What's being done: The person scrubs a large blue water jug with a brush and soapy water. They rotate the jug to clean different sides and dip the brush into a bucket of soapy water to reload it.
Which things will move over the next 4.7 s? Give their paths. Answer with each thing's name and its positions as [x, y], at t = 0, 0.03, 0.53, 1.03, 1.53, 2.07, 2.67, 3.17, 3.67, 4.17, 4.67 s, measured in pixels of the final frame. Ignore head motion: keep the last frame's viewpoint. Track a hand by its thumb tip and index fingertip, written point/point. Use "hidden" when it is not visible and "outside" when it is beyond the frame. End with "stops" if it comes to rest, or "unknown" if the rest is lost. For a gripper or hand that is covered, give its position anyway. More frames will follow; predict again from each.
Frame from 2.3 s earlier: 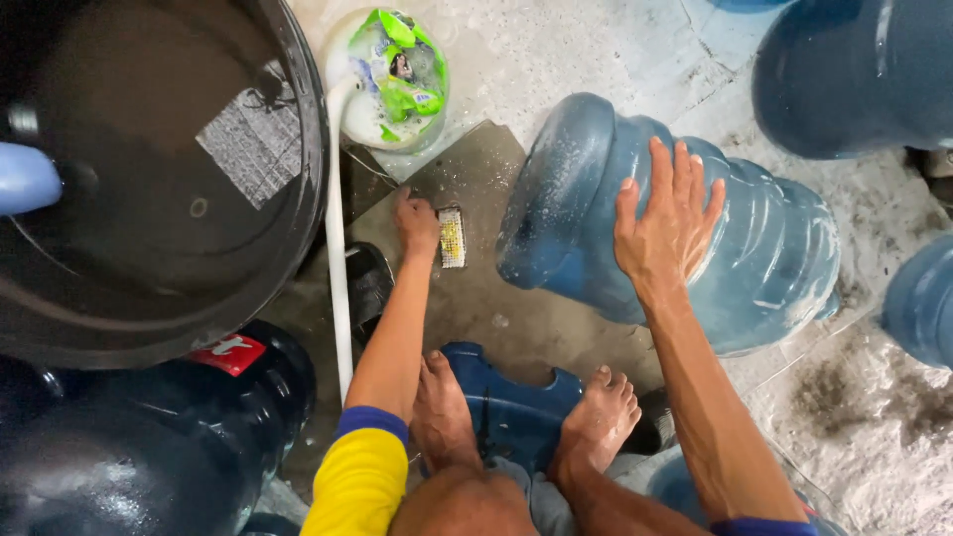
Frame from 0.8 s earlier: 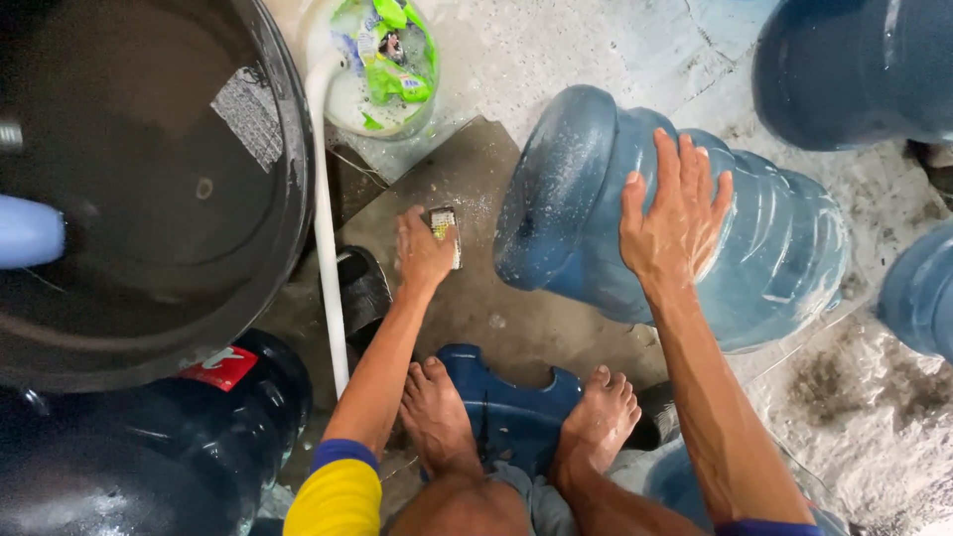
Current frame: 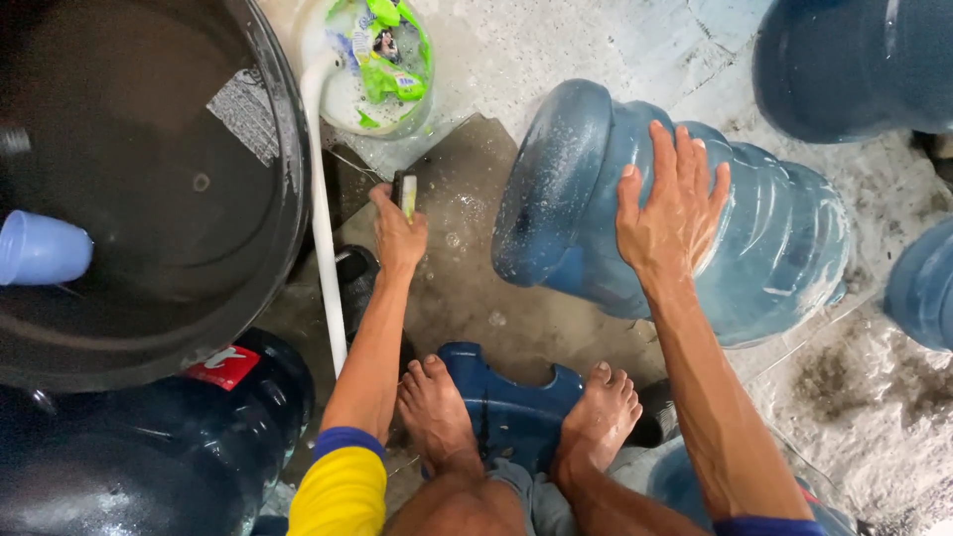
black scrub brush with yellow and white bristles: [405, 197] [404, 191] [421, 213] [437, 144] [419, 127] [414, 131] [411, 129] [394, 178] [557, 147] [590, 120] [552, 278]
large translucent blue water jug with blue label: [670, 220] [669, 220] [670, 219] [668, 217] [663, 208] [669, 220] [665, 213] [677, 223] [696, 238] [701, 239] [706, 239]
left hand: [419, 219]/[393, 189] [416, 214]/[391, 181] [421, 201]/[419, 203] [450, 161]/[429, 131] [427, 155]/[418, 124] [420, 146]/[408, 128] [418, 159]/[405, 126] [373, 171]/[391, 178] [584, 179]/[581, 116] [602, 162]/[609, 102] [583, 265]/[610, 223]
right hand: [629, 171]/[653, 127] [629, 170]/[653, 127] [629, 171]/[654, 126] [628, 172]/[652, 127] [627, 168]/[650, 124] [630, 170]/[653, 126] [631, 167]/[653, 122] [630, 167]/[654, 123] [629, 186]/[654, 140] [630, 193]/[651, 147] [639, 195]/[653, 149]

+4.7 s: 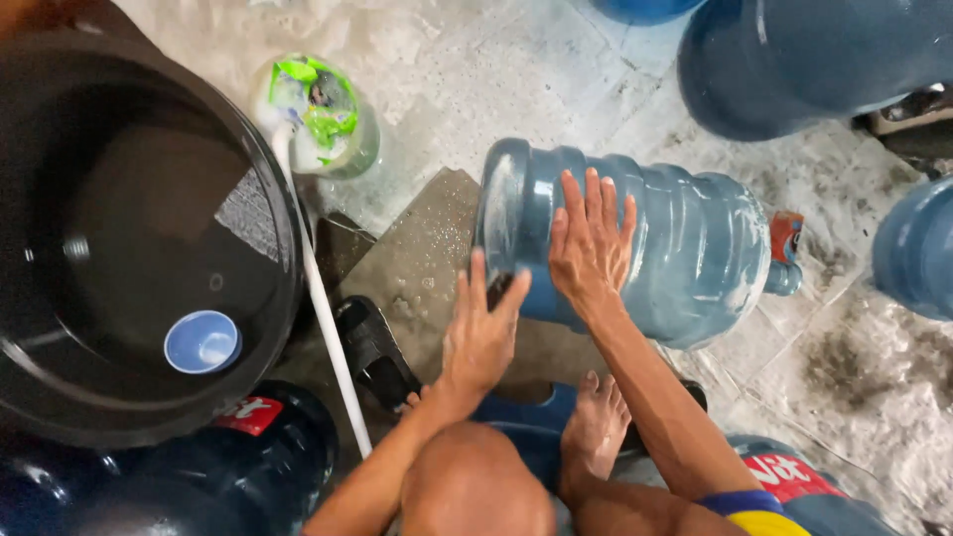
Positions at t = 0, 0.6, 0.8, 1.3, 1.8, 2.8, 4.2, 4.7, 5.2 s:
black scrub brush with yellow and white bristles: [499, 295] [499, 199] [462, 279] [495, 319] [511, 348] [490, 215] hidden [494, 245] [571, 281]
large translucent blue water jug with blue label: [625, 243] [627, 237] [618, 231] [621, 242] [611, 262] [614, 259] [606, 271] [610, 269] [601, 273]
left hand: [515, 280]/[528, 242] [519, 227]/[505, 182] [492, 277]/[462, 233] [512, 311]/[504, 278] [523, 379]/[549, 352] [511, 252]/[529, 211] [538, 333]/[565, 298] [507, 274]/[522, 235] [562, 275]/[578, 228]
right hand: [561, 215]/[566, 176] [558, 195]/[566, 160] [558, 191]/[564, 158] [555, 202]/[559, 167] [570, 262]/[569, 239] [575, 273]/[568, 235] [567, 302]/[568, 258] [569, 319]/[561, 280] [610, 305]/[642, 252]

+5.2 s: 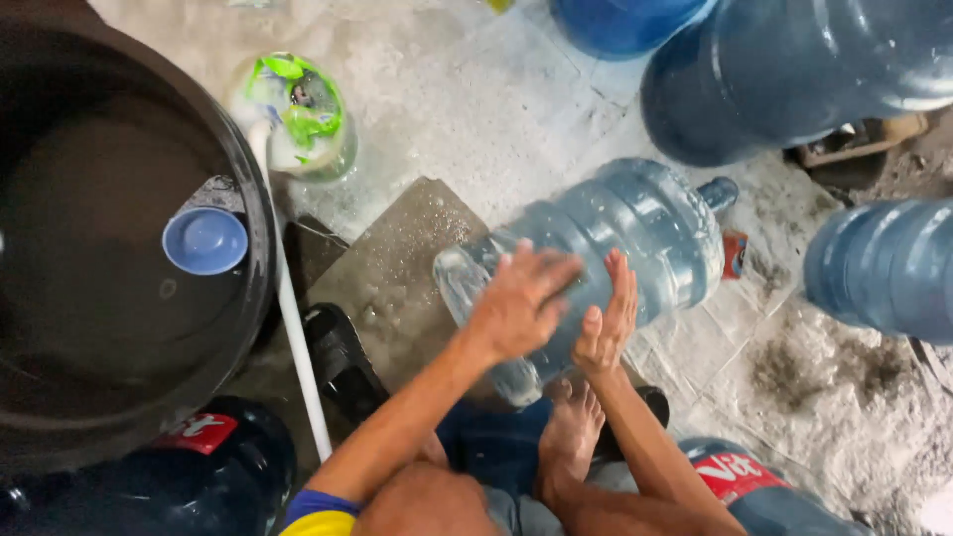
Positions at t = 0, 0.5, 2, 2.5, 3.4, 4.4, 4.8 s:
black scrub brush with yellow and white bristles: [554, 283] [471, 248] [502, 279] [480, 298] [457, 326] [554, 290] [517, 242]
large translucent blue water jug with blue label: [587, 272] [587, 273] [570, 267] [571, 257] [547, 268] [522, 264] [522, 276]
left hand: [545, 277]/[562, 231] [481, 279]/[489, 247] [508, 291]/[517, 257] [485, 304]/[491, 273] [474, 325]/[452, 284] [564, 292]/[573, 242] [546, 255]/[542, 196]
right hand: [596, 303]/[625, 254] [568, 354]/[612, 290] [697, 225]/[714, 212] [709, 223]/[688, 219] [731, 253]/[731, 253] [724, 269]/[725, 271] [720, 281]/[730, 280]

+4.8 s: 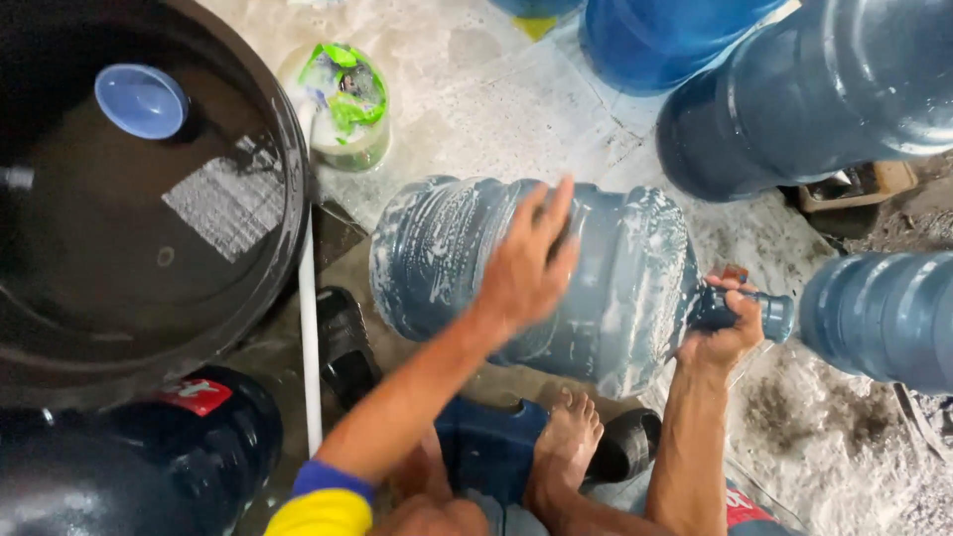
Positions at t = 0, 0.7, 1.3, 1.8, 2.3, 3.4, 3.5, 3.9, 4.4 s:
black scrub brush with yellow and white bristles: [552, 232] [478, 224] [527, 155] [555, 150] [559, 153] [592, 289] [563, 294] [530, 164] [544, 166]
large translucent blue water jug with blue label: [542, 280] [568, 280] [557, 295] [560, 284] [551, 286] [593, 232] [592, 230] [586, 261] [575, 272]
left hand: [578, 247]/[581, 190] [506, 231]/[494, 174] [532, 173]/[544, 139] [554, 182]/[572, 133] [571, 179]/[579, 132] [583, 301]/[597, 240] [566, 317]/[585, 265] [532, 201]/[544, 133] [551, 210]/[566, 149]
right hand: [735, 297]/[744, 296] [757, 322]/[777, 295] [730, 327]/[753, 296] [734, 317]/[758, 288] [732, 309]/[755, 279] [781, 293]/[775, 292] [789, 300]/[781, 292] [812, 289]/[799, 286] [809, 311]/[809, 298]

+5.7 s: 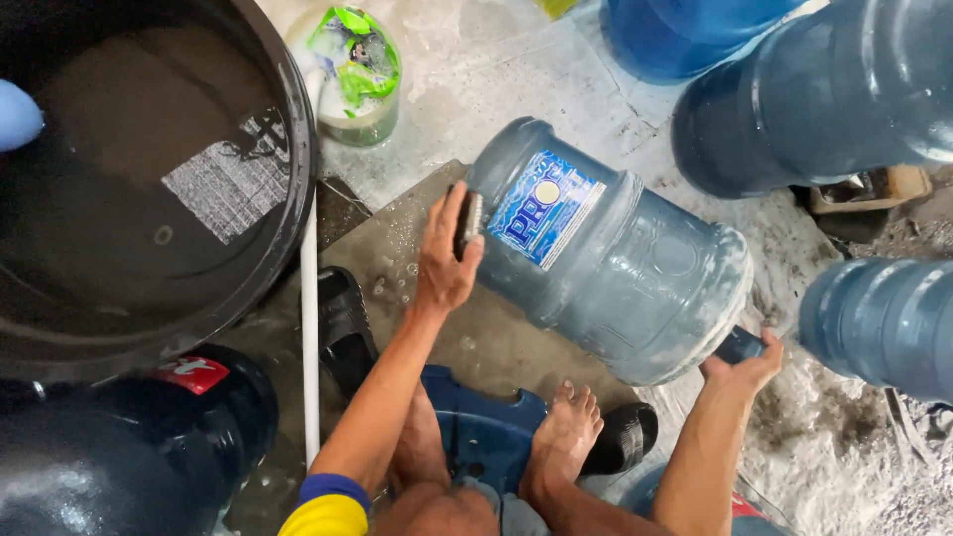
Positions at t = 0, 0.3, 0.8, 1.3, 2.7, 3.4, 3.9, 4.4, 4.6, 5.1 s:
black scrub brush with yellow and white bristles: [469, 223] [453, 225] [437, 301] [538, 194] [577, 154] [590, 292] [540, 245] [497, 261] [496, 259] [455, 238]
large translucent blue water jug with blue label: [608, 253] [592, 275] [592, 282] [570, 240] [555, 266] [562, 255] [577, 233] [598, 233] [574, 255] [589, 258]
left hand: [474, 239]/[457, 192] [474, 233]/[472, 186] [456, 294]/[430, 260] [571, 235]/[575, 178] [593, 181]/[609, 171] [606, 298]/[609, 244] [559, 256]/[554, 212] [516, 272]/[509, 238] [512, 266]/[510, 228] [466, 261]/[451, 201]
right hand: [763, 330]/[754, 332] [768, 342]/[754, 343] [777, 323]/[767, 331] [787, 319]/[787, 314] [763, 338]/[757, 323] [778, 315]/[777, 308] [791, 301]/[780, 298] [775, 320]/[763, 323] [731, 320]/[719, 330] [725, 281]/[749, 309]

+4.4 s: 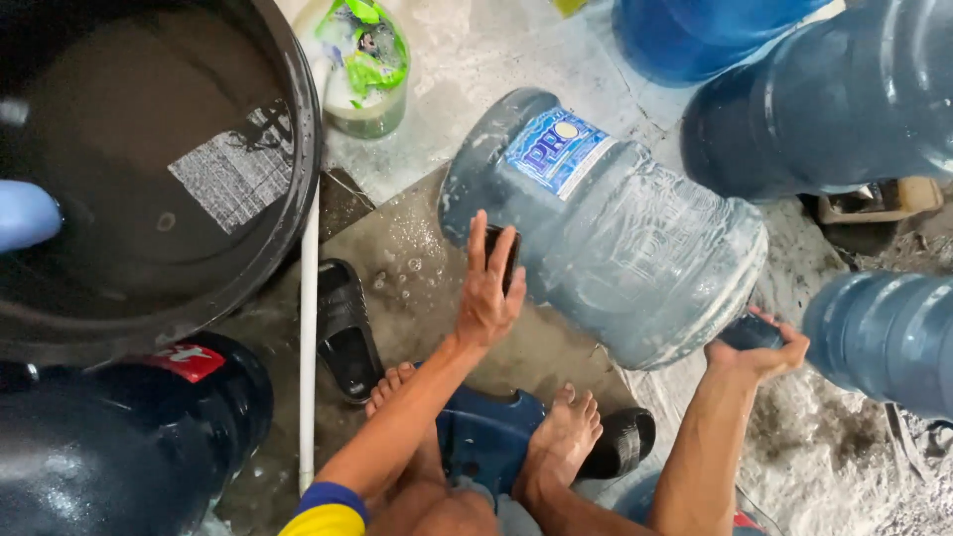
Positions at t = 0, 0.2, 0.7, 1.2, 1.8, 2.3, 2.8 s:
black scrub brush with yellow and white bristles: [502, 258] [502, 256] [461, 233] [490, 301] [484, 192] [485, 228] [535, 236]
large translucent blue water jug with blue label: [605, 232] [579, 255] [593, 258] [582, 241] [558, 233] [585, 240] [613, 250]
left hand: [521, 270]/[516, 235] [517, 263]/[517, 225] [471, 257]/[457, 195] [504, 316]/[492, 265] [478, 206]/[472, 183] [493, 230]/[486, 189] [548, 232]/[551, 190]
right hand: [782, 327]/[770, 329] [736, 325]/[724, 334] [731, 285]/[754, 315] [514, 240]/[543, 189] [528, 253]/[545, 208] [540, 243]/[545, 200] [539, 249]/[544, 207]

